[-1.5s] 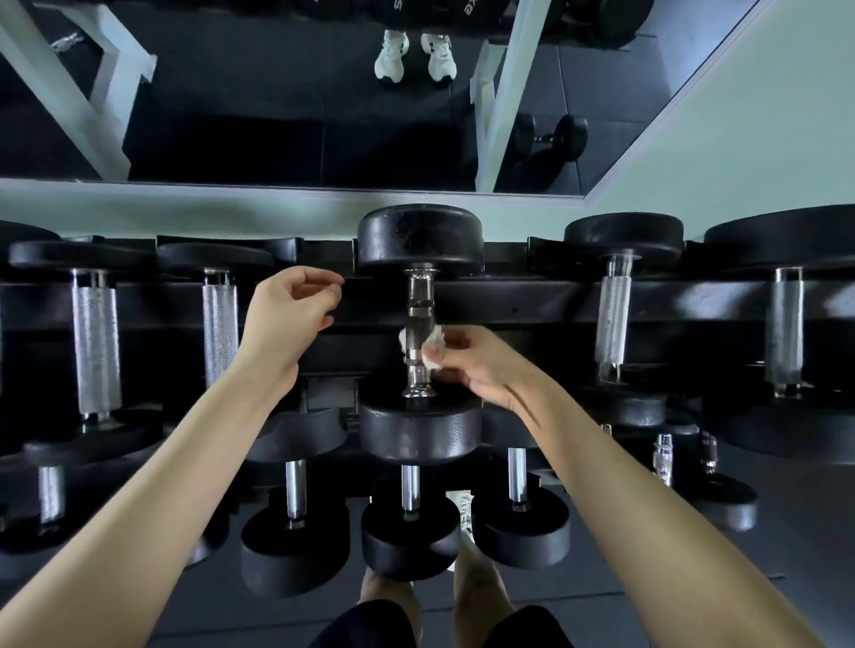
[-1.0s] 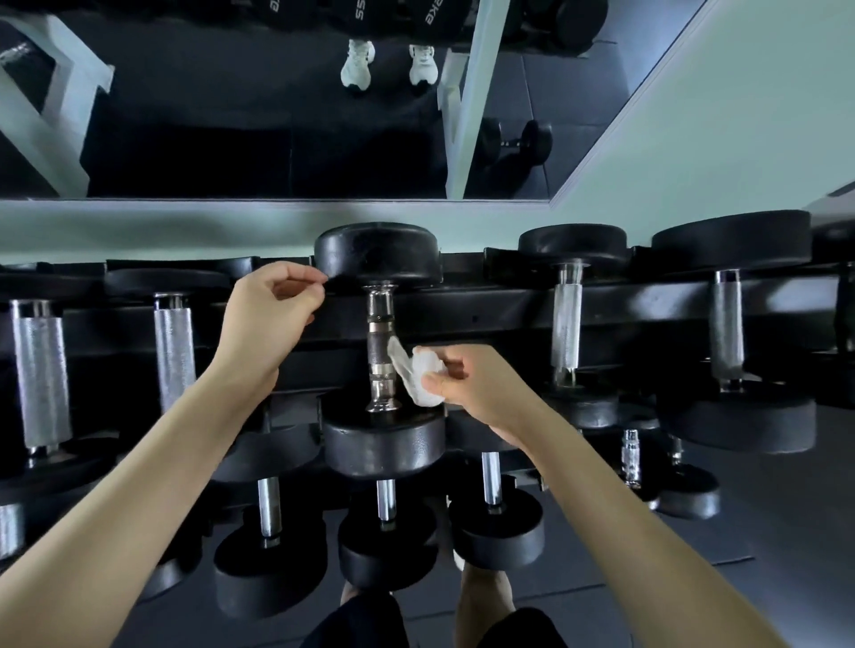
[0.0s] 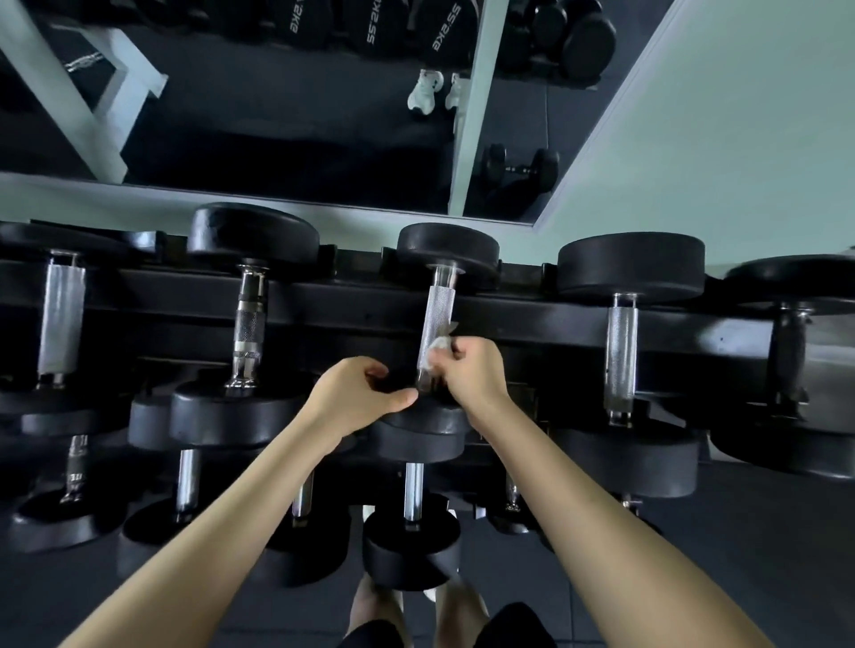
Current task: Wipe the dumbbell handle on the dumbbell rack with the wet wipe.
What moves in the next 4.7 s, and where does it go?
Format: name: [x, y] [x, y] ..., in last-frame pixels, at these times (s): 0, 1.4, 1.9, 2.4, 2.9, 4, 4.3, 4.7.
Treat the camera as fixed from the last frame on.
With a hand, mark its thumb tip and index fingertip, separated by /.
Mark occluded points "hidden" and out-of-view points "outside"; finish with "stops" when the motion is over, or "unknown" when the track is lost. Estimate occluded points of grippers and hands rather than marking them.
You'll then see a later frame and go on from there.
white wet wipe: [440, 349] [450, 326] [447, 312] [440, 321] [447, 333] [430, 326] stops
left hand: [415, 391]/[391, 373] [468, 233]/[409, 223] [426, 234]/[406, 253] [449, 238]/[400, 234] stops
right hand: [433, 350]/[432, 368] [434, 320]/[430, 319] [428, 318]/[436, 335] [419, 331]/[433, 352] [430, 349]/[440, 359] [429, 319]/[425, 324] [428, 319]/[453, 318] [419, 358]/[433, 323]

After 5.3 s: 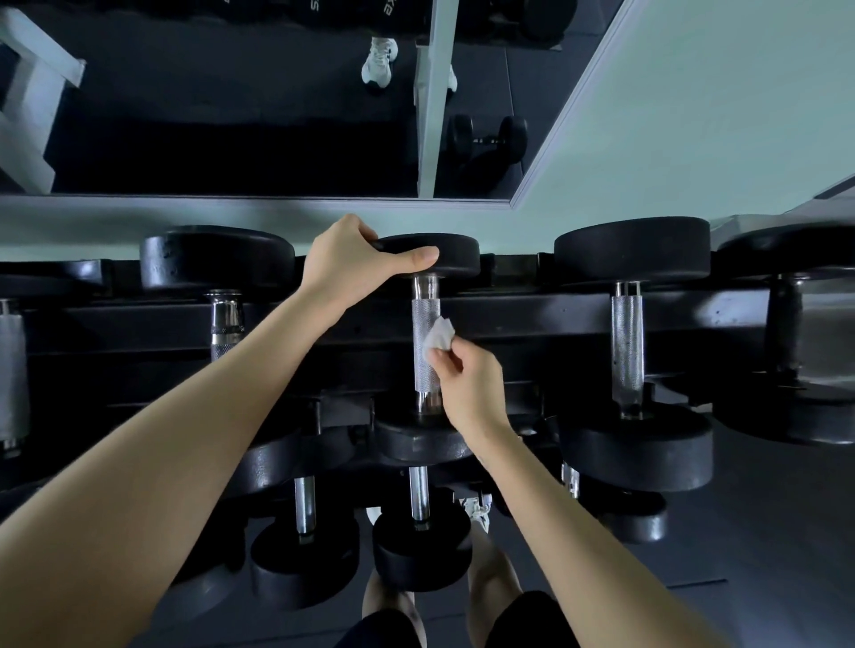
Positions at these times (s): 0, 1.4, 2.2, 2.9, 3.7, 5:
white wet wipe: [440, 335] [447, 335] [429, 299] [443, 309] [498, 365] [637, 317]
left hand: [435, 244]/[381, 239] [427, 346]/[424, 343] [437, 308]/[424, 298] [446, 326]/[431, 315] [488, 377]/[490, 364] [628, 334]/[627, 331]
right hand: [431, 349]/[435, 370] [435, 359]/[431, 335] [434, 296]/[443, 299] [441, 311]/[450, 317] [496, 360]/[506, 367] [640, 310]/[632, 326]

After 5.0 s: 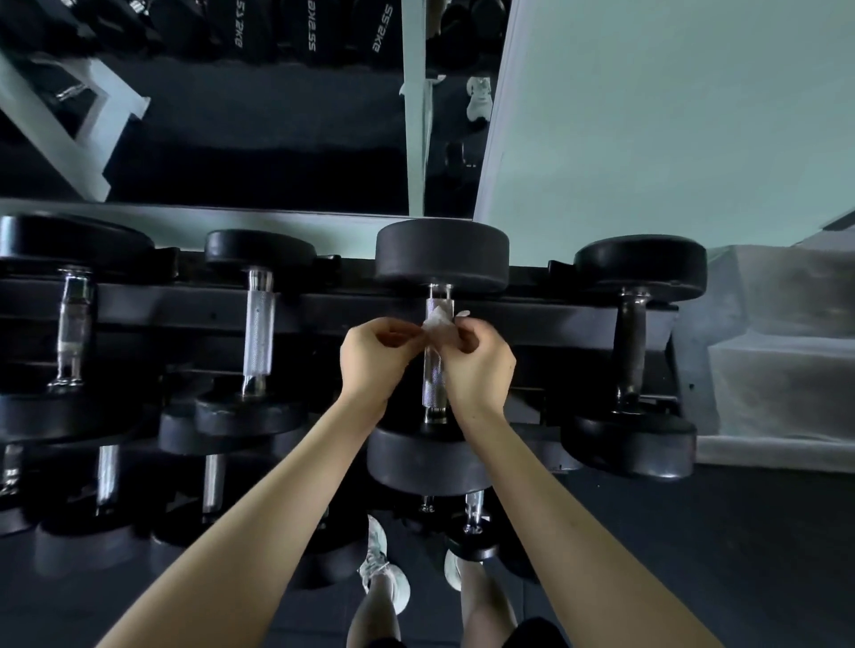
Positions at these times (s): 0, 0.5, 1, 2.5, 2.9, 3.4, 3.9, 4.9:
white wet wipe: [440, 319] [441, 326] [441, 324] [456, 342] [452, 359] [419, 349] [430, 335] [430, 342]
left hand: [431, 336]/[423, 332] [435, 322]/[427, 324] [426, 330]/[419, 341] [429, 227]/[401, 223] [429, 225]/[399, 222] [418, 319]/[416, 318] [426, 338]/[425, 329] [436, 356]/[429, 330]
right hand: [435, 312]/[444, 329] [441, 315]/[431, 343] [433, 328]/[444, 317] [461, 355]/[455, 330] [458, 370]/[442, 345] [421, 339]/[426, 333] [435, 343]/[437, 344] [427, 354]/[422, 341]

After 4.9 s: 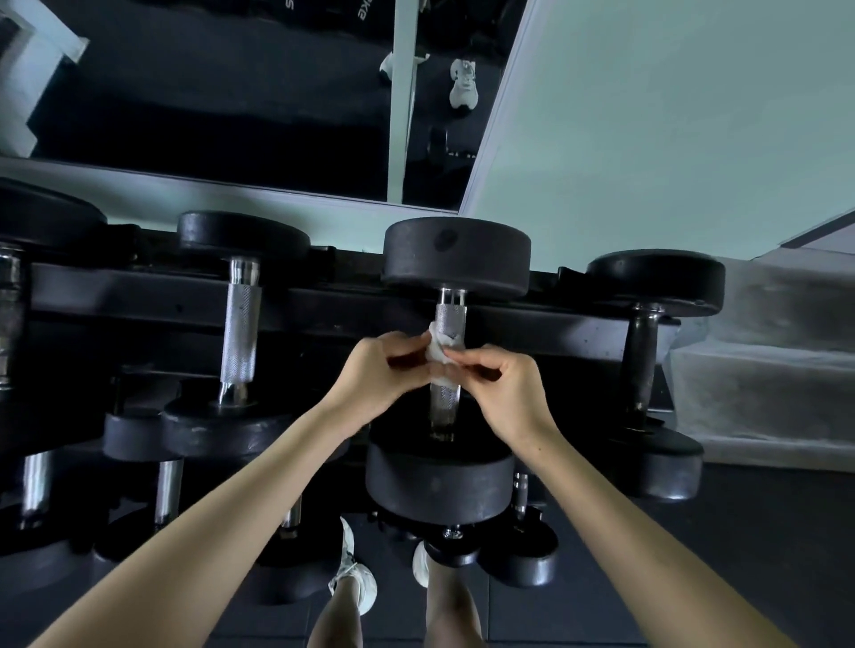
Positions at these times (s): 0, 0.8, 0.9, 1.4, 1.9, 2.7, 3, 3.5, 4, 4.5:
white wet wipe: [440, 351] [440, 403] [443, 394] [465, 370] [459, 348] [450, 340] [453, 399] [613, 417] [708, 398] [637, 374]
left hand: [446, 367]/[435, 337] [446, 424]/[420, 417] [449, 413]/[420, 403] [414, 367]/[424, 350] [443, 265]/[413, 225] [444, 263]/[419, 221] [447, 260]/[421, 220] [586, 376]/[586, 384] [686, 389]/[674, 378] [611, 349]/[605, 353]
right hand: [437, 365]/[436, 352] [432, 417]/[429, 410] [446, 403]/[438, 395] [466, 367]/[460, 388] [456, 363]/[448, 341] [440, 356]/[444, 356] [440, 424]/[446, 417] [626, 435]/[589, 400] [740, 386]/[722, 372] [662, 359]/[647, 375]

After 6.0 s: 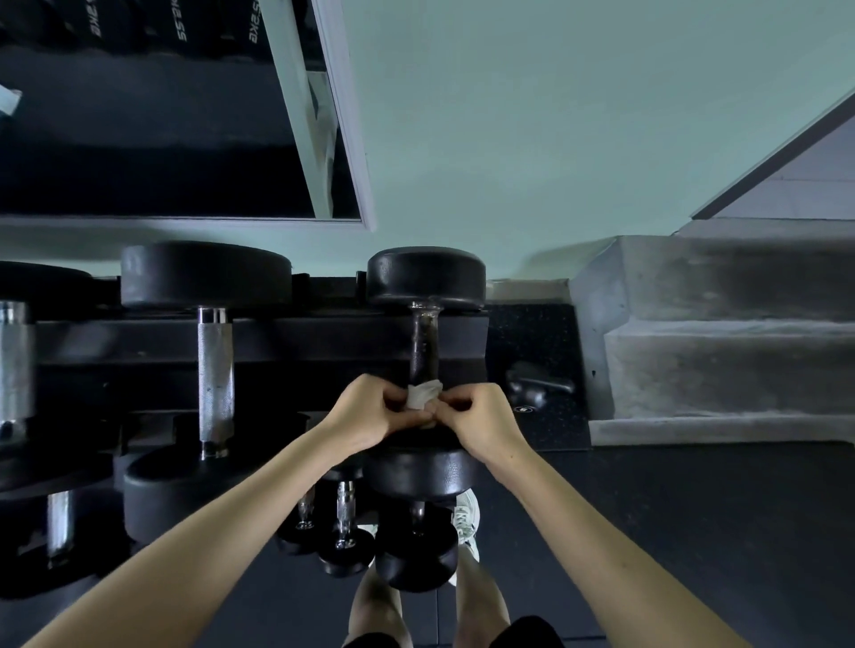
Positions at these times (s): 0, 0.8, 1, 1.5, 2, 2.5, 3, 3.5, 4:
white wet wipe: [423, 395] [425, 343] [423, 374] [416, 333] [422, 398] [417, 325] [421, 386] [423, 390] [267, 510]
left hand: [438, 413]/[427, 411] [444, 363]/[434, 339] [439, 403]/[432, 371] [431, 348]/[421, 315] [428, 427]/[420, 413] [423, 346]/[417, 319] [423, 422]/[430, 364] [405, 416]/[410, 368] [239, 526]/[250, 496]
right hand: [423, 398]/[425, 406] [429, 360]/[424, 366] [425, 393]/[426, 398] [421, 325]/[421, 322] [409, 401]/[437, 431] [411, 324]/[409, 330] [405, 401]/[416, 401] [426, 413]/[422, 409] [300, 512]/[294, 508]

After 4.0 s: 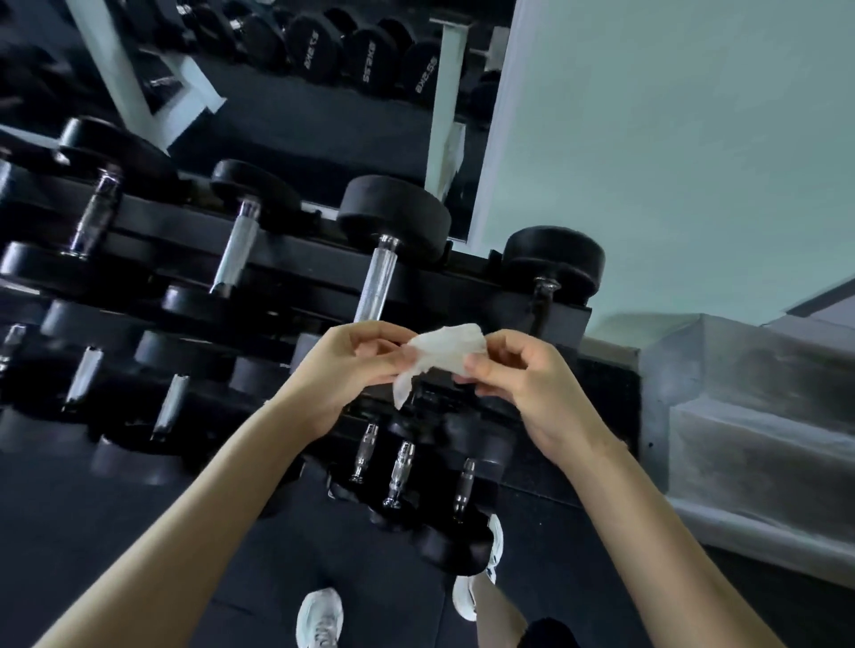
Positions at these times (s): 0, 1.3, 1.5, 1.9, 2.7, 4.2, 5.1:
white wet wipe: [438, 353] [479, 488] [468, 489] [463, 485] [466, 473] [464, 470] [473, 494]
left hand: [417, 357]/[423, 345] [467, 473]/[466, 474] [460, 476]/[459, 477] [447, 478]/[452, 483] [470, 468]/[462, 467] [471, 462]/[462, 454] [469, 494]/[469, 492]
right hand: [463, 359]/[460, 356] [496, 494]/[496, 486] [489, 494]/[494, 488] [485, 492]/[483, 494] [472, 471]/[469, 478] [470, 465]/[471, 471] [480, 495]/[474, 481]

